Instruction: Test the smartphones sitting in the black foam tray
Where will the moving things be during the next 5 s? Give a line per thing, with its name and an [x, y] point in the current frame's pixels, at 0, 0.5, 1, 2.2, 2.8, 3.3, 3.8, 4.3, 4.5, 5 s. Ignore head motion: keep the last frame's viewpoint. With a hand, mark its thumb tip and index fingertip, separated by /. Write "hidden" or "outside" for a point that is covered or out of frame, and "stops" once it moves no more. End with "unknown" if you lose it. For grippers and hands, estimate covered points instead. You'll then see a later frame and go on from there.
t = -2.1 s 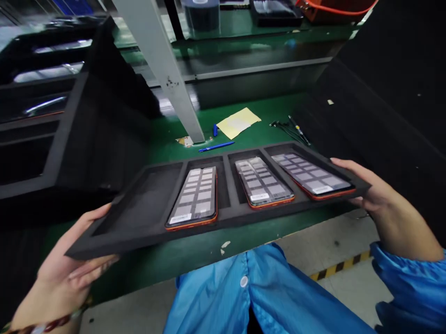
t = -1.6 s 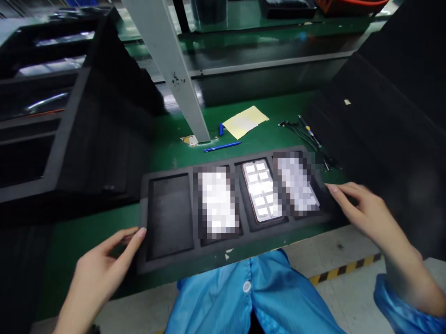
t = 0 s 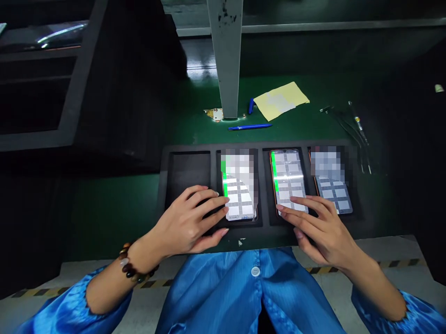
left hand: [224, 225]/[230, 212] [224, 233]/[238, 220] [244, 229]/[258, 216] [235, 172]/[250, 157] [218, 172]/[224, 155] [219, 174]/[225, 160] [224, 170]/[232, 154] [240, 171]/[250, 155] [240, 176]/[250, 160] [246, 174]/[250, 158]
right hand: [300, 227]/[279, 216] [309, 236]/[291, 224] [324, 233]/[308, 216] [307, 168]/[296, 153] [281, 172]/[271, 156] [302, 168]/[292, 154] [298, 169]/[287, 154] [306, 171]/[297, 155] [309, 192]/[300, 172] [307, 243]/[306, 212]

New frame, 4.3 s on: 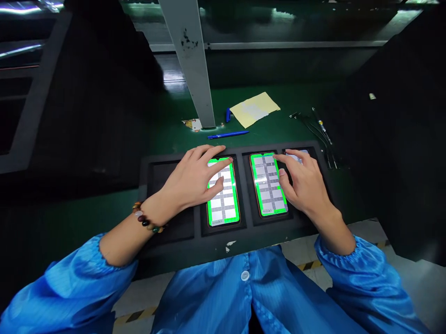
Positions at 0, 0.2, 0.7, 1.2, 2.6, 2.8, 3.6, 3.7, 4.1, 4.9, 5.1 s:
left hand: [221, 178]/[230, 162] [222, 183]/[230, 166] [227, 181]/[230, 165] [217, 179]/[220, 161] [213, 234]/[226, 219] [209, 241]/[223, 226] [210, 234]/[227, 221] [204, 229]/[220, 216] [212, 227]/[223, 213] [209, 216]/[219, 200] [220, 212]/[232, 196]
right hand: [281, 172]/[272, 158] [286, 191]/[276, 173] [288, 240]/[284, 210] [288, 216]/[282, 193] [294, 226]/[275, 211] [290, 232]/[271, 216] [291, 222]/[274, 208] [283, 222]/[266, 205] [298, 217]/[281, 200] [288, 207]/[271, 191] [294, 206]/[278, 190]

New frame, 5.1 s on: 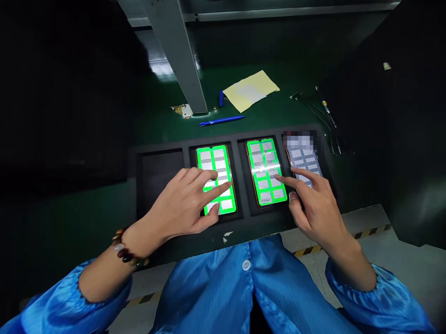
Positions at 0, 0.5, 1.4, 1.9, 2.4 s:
left hand: [216, 203]/[228, 187] [194, 197]/[204, 181] [212, 187]/[225, 174] [197, 176]/[210, 162] [176, 160]/[183, 137]
right hand: [293, 196]/[277, 179] [283, 185]/[268, 170] [288, 175]/[275, 162] [272, 165]/[259, 153] [347, 149]/[337, 137]

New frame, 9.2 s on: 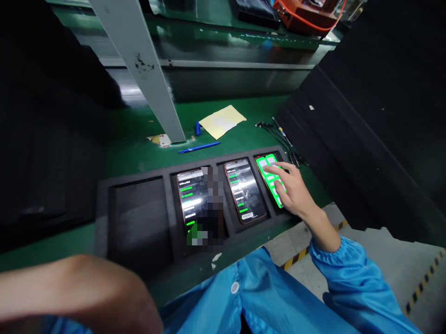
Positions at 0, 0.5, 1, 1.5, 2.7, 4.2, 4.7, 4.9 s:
right hand: [276, 181]/[265, 168] [289, 170]/[279, 159] [290, 176]/[282, 162] [284, 165]/[275, 151] [270, 203]/[255, 193] [264, 189]/[247, 182] [286, 179]/[272, 170] [287, 179]/[273, 170]

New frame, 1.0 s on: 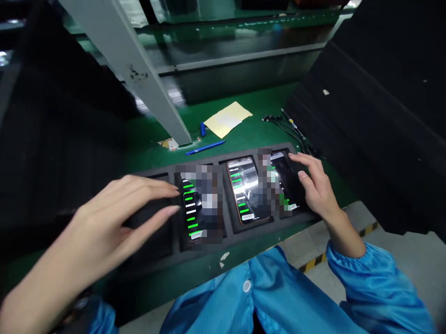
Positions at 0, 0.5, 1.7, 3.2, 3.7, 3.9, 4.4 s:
right hand: [300, 173]/[291, 158] [292, 162]/[282, 147] [277, 204]/[260, 193] [271, 189]/[252, 182] [295, 177]/[279, 167] [298, 176]/[282, 167] [270, 187]/[250, 183]

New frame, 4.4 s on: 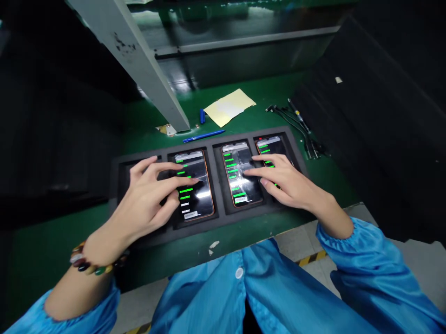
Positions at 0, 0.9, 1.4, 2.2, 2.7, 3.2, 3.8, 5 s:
left hand: [175, 193]/[196, 183] [164, 188]/[181, 178] [160, 192]/[180, 185] [163, 201]/[183, 187] [163, 197]/[181, 185] [191, 171]/[184, 148] [203, 161]/[200, 141] [191, 157]/[197, 141]
right hand: [265, 180]/[244, 175] [261, 182]/[245, 174] [258, 176]/[242, 168] [298, 173]/[283, 165] [302, 177]/[286, 167] [298, 161]/[291, 146] [281, 154]/[278, 147] [251, 185]/[244, 165]

